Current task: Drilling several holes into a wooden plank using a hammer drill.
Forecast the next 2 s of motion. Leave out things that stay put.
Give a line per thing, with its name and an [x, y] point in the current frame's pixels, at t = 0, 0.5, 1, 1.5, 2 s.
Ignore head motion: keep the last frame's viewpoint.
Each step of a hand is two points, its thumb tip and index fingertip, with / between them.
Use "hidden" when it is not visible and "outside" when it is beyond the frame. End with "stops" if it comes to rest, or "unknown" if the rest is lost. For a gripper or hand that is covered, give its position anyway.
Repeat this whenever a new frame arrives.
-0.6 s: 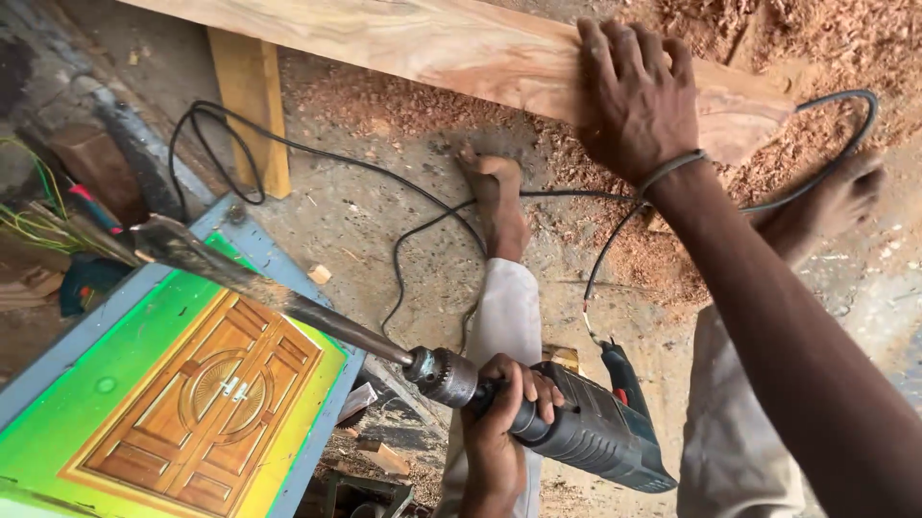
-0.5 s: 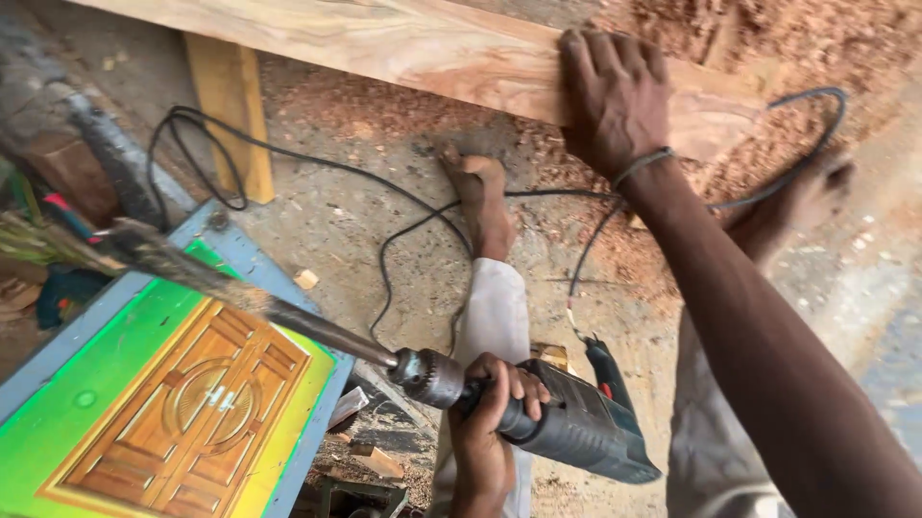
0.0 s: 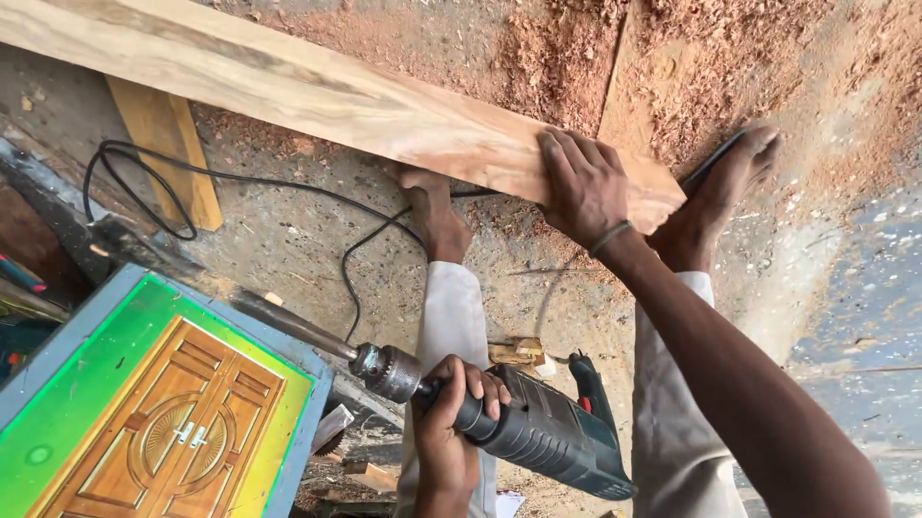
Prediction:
hammer drill with long bit: [497, 417] [478, 414] [486, 427] [510, 437] outside
long wooden plank with a hole: [310, 95] [377, 41] [361, 26] [418, 31] [418, 31]
left hand: [453, 366]/[467, 388] [461, 371]/[462, 380] [445, 359]/[460, 391] [449, 316]/[475, 359] [750, 455]/[697, 412]
right hand: [552, 179]/[544, 130] [536, 164]/[546, 39] [506, 114]/[520, 11] [573, 486]/[564, 372] unknown

